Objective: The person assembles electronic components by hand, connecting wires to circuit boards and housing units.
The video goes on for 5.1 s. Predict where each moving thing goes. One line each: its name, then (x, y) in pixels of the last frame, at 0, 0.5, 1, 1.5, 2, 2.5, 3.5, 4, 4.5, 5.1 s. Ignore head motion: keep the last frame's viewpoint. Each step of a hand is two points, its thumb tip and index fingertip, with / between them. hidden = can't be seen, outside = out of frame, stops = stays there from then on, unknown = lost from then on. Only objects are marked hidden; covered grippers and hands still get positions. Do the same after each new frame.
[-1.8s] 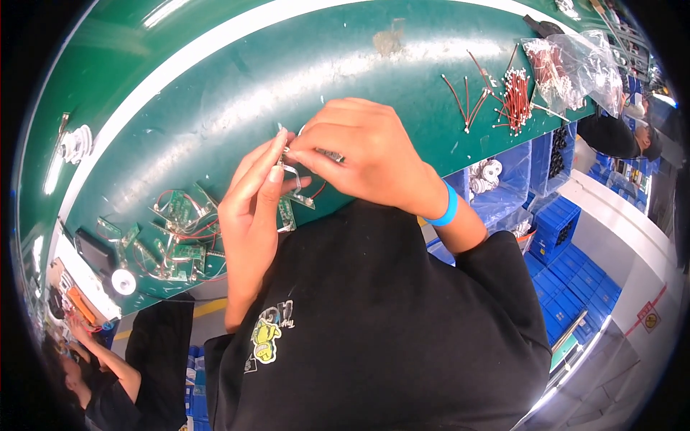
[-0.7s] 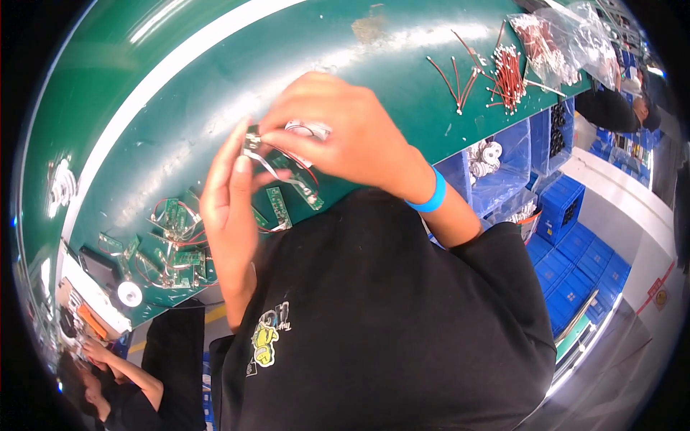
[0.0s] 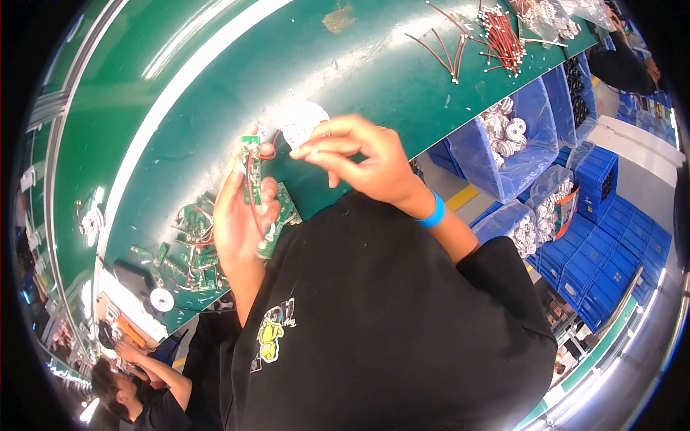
green circuit board pair with wires: (254, 183) (271, 188) (261, 188) (270, 191) (275, 199) (271, 200) (265, 62) hidden hidden (130, 90)
round white housing: (303, 122) (303, 122) (303, 122) (303, 122) (303, 122) (303, 122) (262, 84) (128, 117) stops
round white housing: hidden hidden hidden hidden hidden hidden outside outside outside (268, 121)
red wire with white connectors: hidden hidden hidden hidden hidden hidden (423, 56) (401, 66) (392, 69) (299, 119)
left hand: (231, 164)/(246, 132) (243, 164)/(246, 131) (225, 164)/(236, 131) (243, 170)/(244, 135) (257, 172)/(259, 143) (246, 175)/(248, 147) (288, 78)/(258, 29) outside outside (287, 160)/(219, 126)
right hand: (315, 154)/(307, 144) (282, 168)/(280, 164) (281, 155)/(266, 143) (280, 159)/(275, 150) (281, 162)/(283, 155) (276, 159)/(273, 152) (418, 100)/(409, 98) (402, 77)/(410, 68) (386, 85)/(393, 78) (297, 127)/(295, 127)

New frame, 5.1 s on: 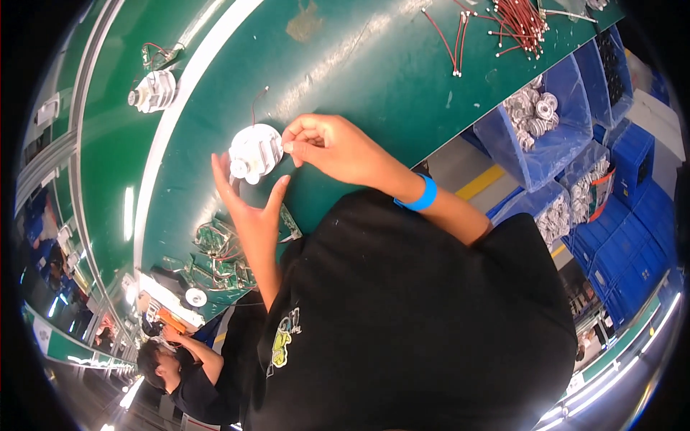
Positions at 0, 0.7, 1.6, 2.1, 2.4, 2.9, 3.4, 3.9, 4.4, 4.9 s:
round white housing: (256, 152) (255, 152) (272, 141) stops
red wire with white connectors: (286, 144) (275, 147) (287, 144) (316, 150) (316, 150) hidden hidden hidden hidden hidden
green circuit board pair with wires: (289, 224) (289, 224) (289, 224) (289, 224) (293, 217) (260, 210) (253, 197) (268, 193) (274, 200) (262, 198)
left hand: (286, 177)/(216, 154) (281, 162)/(238, 132) (287, 162)/(227, 127) (254, 225)/(241, 195) (287, 224)/(298, 200) (269, 220)/(263, 198) (224, 179)/(246, 150) (240, 173)/(249, 139) (255, 177)/(256, 144) (240, 177)/(241, 142)
right hand: (290, 147)/(289, 145) (280, 149)/(284, 143) (303, 138)/(307, 136) (263, 77)/(261, 74) (270, 62)/(269, 43) (257, 129)/(249, 107) (250, 189)/(245, 179) (273, 177)/(262, 164) (276, 175)/(265, 168) (256, 164)/(249, 160)

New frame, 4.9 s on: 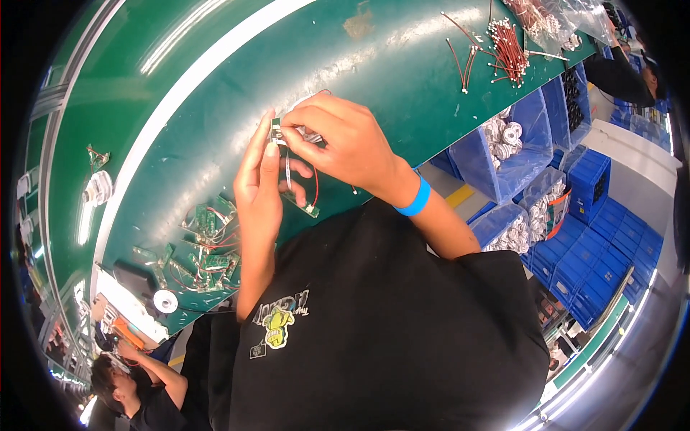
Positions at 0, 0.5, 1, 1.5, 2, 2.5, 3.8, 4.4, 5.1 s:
round white housing: (309, 127) (309, 127) (309, 127) (309, 127) (309, 127) (309, 127) (191, 13) (140, 46) (140, 46)
red wire with white connectors: hidden hidden (354, 127) (345, 124) (337, 124) (310, 131) hidden hidden hidden
green circuit board pair with wires: (290, 170) (288, 173) (283, 178) (300, 176) (304, 176) (305, 180) (199, 21) (195, 6) outside
round white housing: hidden hidden hidden hidden hidden hidden outside outside (300, 116)
red wire with white connectors: hidden hidden hidden hidden hidden hidden (433, 55) (421, 89) (354, 128)
left hand: (273, 144)/(273, 115) (274, 145)/(277, 122) (256, 143)/(272, 120) (274, 141)/(286, 112) (287, 142)/(287, 112) (295, 151)/(293, 120) outside outside (318, 163)/(247, 102)
right hand: (294, 133)/(294, 124) (293, 142)/(288, 132) (375, 141)/(377, 128) (316, 153)/(317, 148) (317, 148)/(319, 136) (319, 152)/(319, 139) (425, 80)/(436, 78) (403, 115)/(416, 104) (368, 124)/(355, 112)

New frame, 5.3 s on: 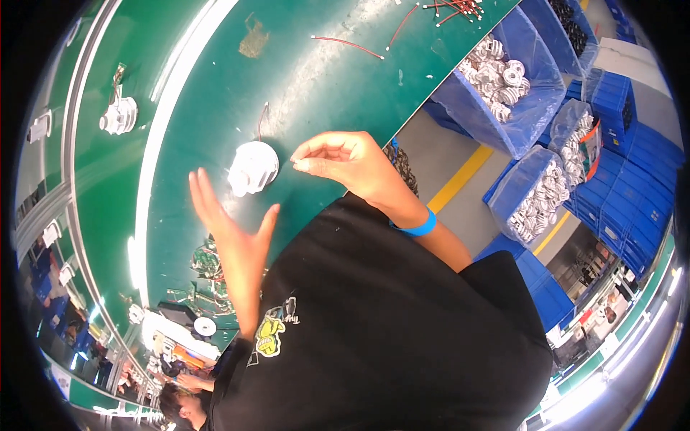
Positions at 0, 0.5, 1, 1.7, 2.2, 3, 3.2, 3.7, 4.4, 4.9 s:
round white housing: (253, 167) (256, 174) (260, 174) (268, 169) (260, 173) stops
red wire with white connectors: (295, 163) (277, 174) (276, 176) (293, 161) (301, 167) (314, 177) stops
green circuit board pair with wires: hidden hidden hidden hidden hidden hidden hidden (179, 288) (188, 260) (233, 206)
left hand: (268, 205)/(191, 176) (281, 183)/(232, 157) (279, 182)/(243, 157) (295, 181)/(252, 155) (283, 184)/(240, 159) (240, 244)/(217, 236) (212, 268)/(202, 265) (188, 294)/(185, 290) (177, 251)/(187, 251) (197, 205)/(175, 194)
right hand: (302, 165)/(292, 157) (280, 175)/(281, 167) (277, 175)/(280, 178) (294, 162)/(296, 164) (279, 173)/(285, 177) (264, 87)/(260, 83) (269, 81)/(263, 80) (283, 78)/(281, 70) (262, 144)/(253, 141) (247, 172)/(241, 166)

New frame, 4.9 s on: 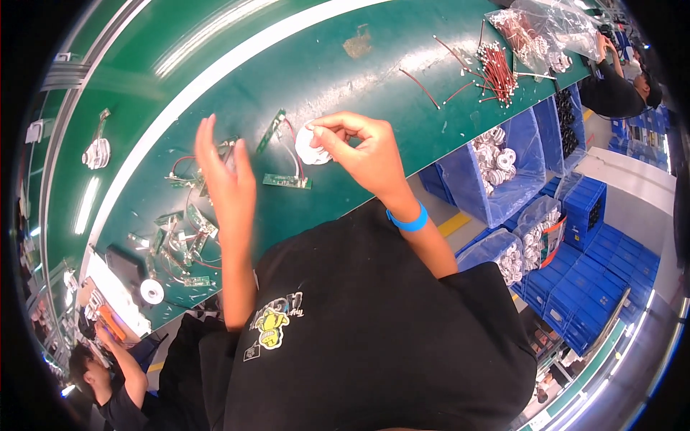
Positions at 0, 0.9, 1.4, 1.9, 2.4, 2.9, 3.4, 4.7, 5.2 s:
round white housing: (314, 144) (314, 144) (314, 144) (314, 144) (314, 144) (314, 144) (314, 144) (208, 8) (170, 33)
red wire with white connectors: (358, 170) (358, 170) (358, 170) (358, 170) (342, 123) (290, 129) (292, 134) hidden hidden
green circuit board pair with wires: (284, 157) (271, 166) (285, 194) (280, 203) (257, 186) (280, 190) (284, 193) hidden hidden
left hand: (238, 142)/(222, 120) (264, 163)/(256, 132) (264, 163)/(268, 138) (270, 165)/(276, 147) (249, 139)/(268, 124) (270, 136)/(274, 114) (280, 139)/(278, 114) (256, 6)/outside (356, 146)/(351, 103)
right hand: (318, 133)/(312, 127) (295, 150)/(291, 143) (289, 166)/(286, 154) (292, 170)/(288, 154) (364, 101)/(360, 100) (297, 143)/(294, 134) (301, 142)/(302, 139) (457, 170)/(456, 175) (480, 165)/(494, 164)

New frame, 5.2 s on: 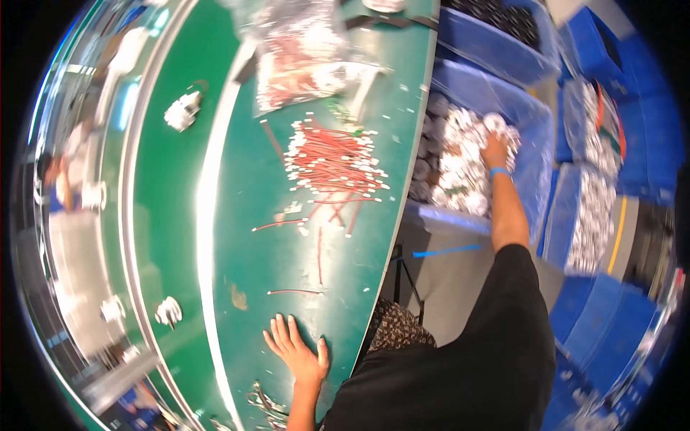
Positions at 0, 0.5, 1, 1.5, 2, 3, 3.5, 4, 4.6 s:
round white housing: hidden (492, 185) (262, 378) (272, 383) stops
round white housing: (182, 111) (182, 111) (182, 111) (182, 111) (180, 174) (279, 382) (279, 385) (279, 384) (272, 394)
red wire with white connectors: (294, 291) (294, 291) (281, 289) hidden hidden (294, 419) (285, 390) (283, 389) hidden
left hand: (320, 337)/(286, 318) (326, 348)/(301, 328) (291, 353)/(249, 351) (309, 369)/(270, 361) (285, 394)/(281, 380) (304, 371)/(260, 371) (301, 376)/(267, 370) (303, 375)/(268, 369) (267, 411)/(265, 405)
right hand: (480, 149)/(491, 131) (507, 192)/(510, 170) (291, 285)/(284, 275) (239, 238)/(227, 199) (177, 196)/(169, 168) (305, 410)/(306, 406) (296, 383)/(296, 377) (291, 382)/(292, 381) (293, 404)/(269, 404)

